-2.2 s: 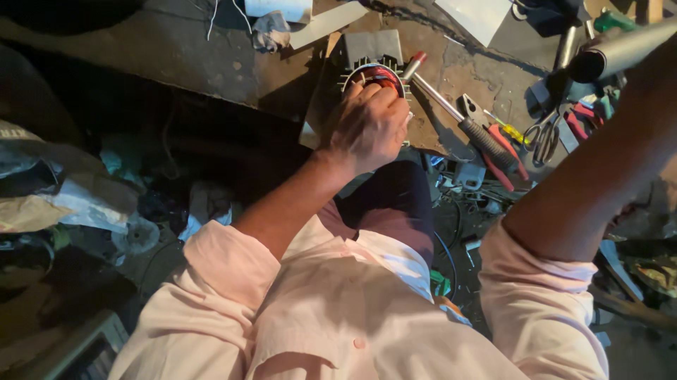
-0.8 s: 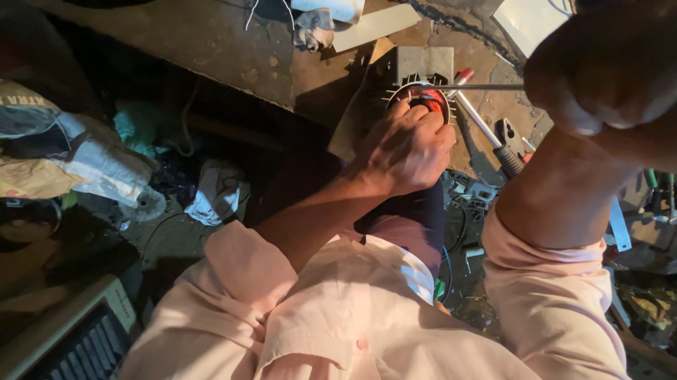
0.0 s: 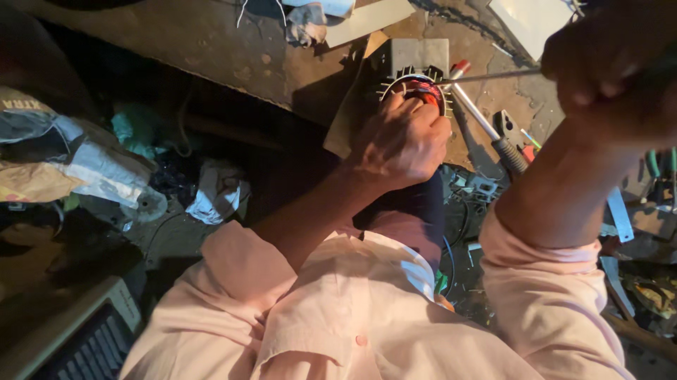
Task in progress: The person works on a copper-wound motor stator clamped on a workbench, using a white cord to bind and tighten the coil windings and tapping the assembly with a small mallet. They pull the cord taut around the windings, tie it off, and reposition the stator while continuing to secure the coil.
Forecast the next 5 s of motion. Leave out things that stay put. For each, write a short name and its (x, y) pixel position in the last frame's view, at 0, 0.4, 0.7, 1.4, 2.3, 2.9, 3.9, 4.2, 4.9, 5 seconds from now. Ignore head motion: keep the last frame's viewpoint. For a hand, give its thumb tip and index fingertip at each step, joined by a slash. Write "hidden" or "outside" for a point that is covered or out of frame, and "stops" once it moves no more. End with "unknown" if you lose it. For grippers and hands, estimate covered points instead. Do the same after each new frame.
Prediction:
copper-wound motor stator: (416, 95) (415, 92) (414, 94) (416, 110) (415, 103) (415, 101) (412, 101) (416, 105) (425, 125) (417, 118)
white binding cord: (403, 90) (406, 88) (405, 91) (428, 155) (421, 142) (417, 144) (416, 144) (420, 144) (444, 113) (456, 96)
green-handled screwdriver: (529, 72) (647, 199) (645, 240) (472, 18) (467, 51) stops
left hand: (445, 139)/(434, 137) (445, 132)/(436, 128) (444, 141)/(432, 139) (427, 154)/(418, 152) (417, 141)/(417, 132) (404, 148)/(407, 134) (412, 146)/(420, 132) (414, 144)/(408, 140) (441, 107)/(427, 107) (452, 91)/(438, 87)
right hand: outside (610, 92)/(670, 65) (603, 157)/(651, 144) (485, 54)/(496, 31) (438, 116)/(451, 92) (460, 133)/(433, 127) (444, 104)/(443, 101) (464, 108)/(466, 79) (448, 145)/(467, 108) (465, 155)/(480, 118)

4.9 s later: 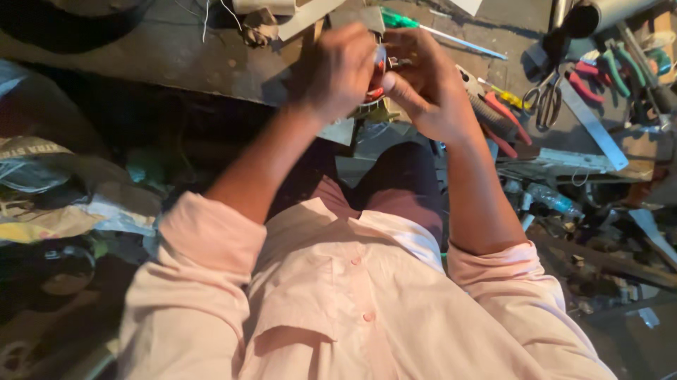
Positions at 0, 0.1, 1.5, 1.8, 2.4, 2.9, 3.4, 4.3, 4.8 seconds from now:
white binding cord: (379, 58) (387, 42) (430, 163) (400, 143) (376, 161) (381, 140) (380, 156) (383, 127) (374, 104)
left hand: (373, 53)/(364, 57) (380, 38)/(369, 39) (369, 94)/(366, 92) (359, 108)/(363, 104) (370, 100)/(370, 93) (374, 94)/(372, 91) (376, 96)/(373, 92) (371, 100)/(369, 97) (372, 100)/(370, 97)
right hand: (385, 81)/(390, 42) (406, 90)/(409, 53) (576, 219)/(579, 209) (456, 141)/(452, 136) (401, 109)/(401, 108) (399, 106)/(397, 101) (406, 111)/(403, 107) (400, 55)/(392, 47) (394, 51)/(391, 49)

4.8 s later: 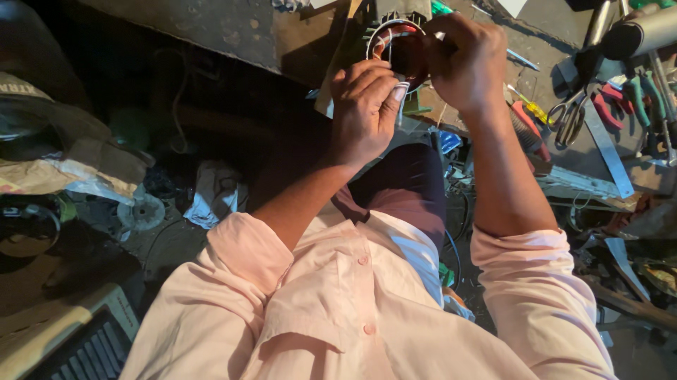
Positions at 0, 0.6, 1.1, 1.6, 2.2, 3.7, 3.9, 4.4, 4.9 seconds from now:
white binding cord: (402, 95) (400, 116) (416, 135) (402, 110) (403, 119) (415, 125) (407, 100) (416, 133) (405, 109)
right hand: (433, 39)/(431, 35) (435, 42)/(431, 42) (441, 46)/(439, 40) (458, 78)/(457, 74) (432, 105)/(431, 100) (445, 39)/(443, 35) (440, 45)/(437, 40) (439, 40)/(433, 38) (430, 35)/(426, 29)

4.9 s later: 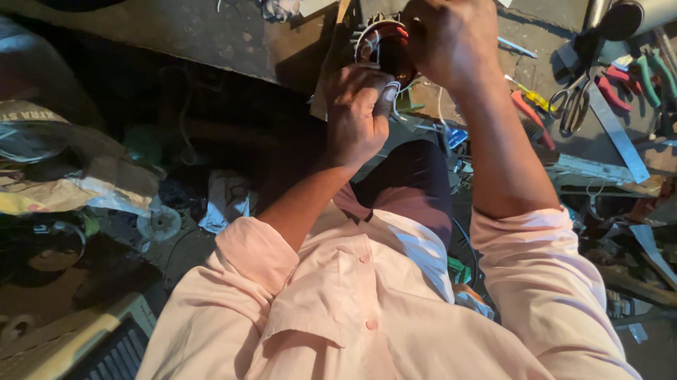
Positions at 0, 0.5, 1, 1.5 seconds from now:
white binding cord: (397, 108) (400, 142) (407, 157) (390, 97)
right hand: (416, 31)/(412, 25) (433, 94)/(433, 93) (436, 84)/(433, 81) (434, 39)/(426, 27)

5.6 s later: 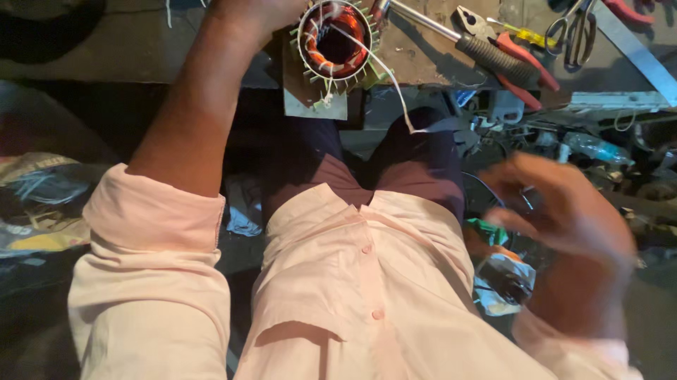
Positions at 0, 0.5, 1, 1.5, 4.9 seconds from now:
white binding cord: hidden outside outside (360, 42) (384, 86)
right hand: (494, 228)/(495, 189) (331, 13)/outside outside outside (408, 141)/(396, 143)

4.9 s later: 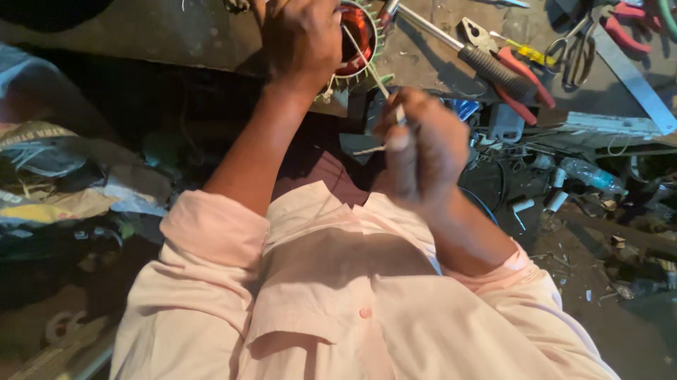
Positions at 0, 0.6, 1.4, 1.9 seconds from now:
white binding cord: (373, 74) (334, 31) (334, 29) (330, 23)
small red-tipped mallet: (463, 51) (435, 29) (416, 35) (424, 32)
right hand: (391, 127)/(382, 132) (426, 36)/(437, 7) (426, 46)/(403, 26) (459, 53)/(433, 16)

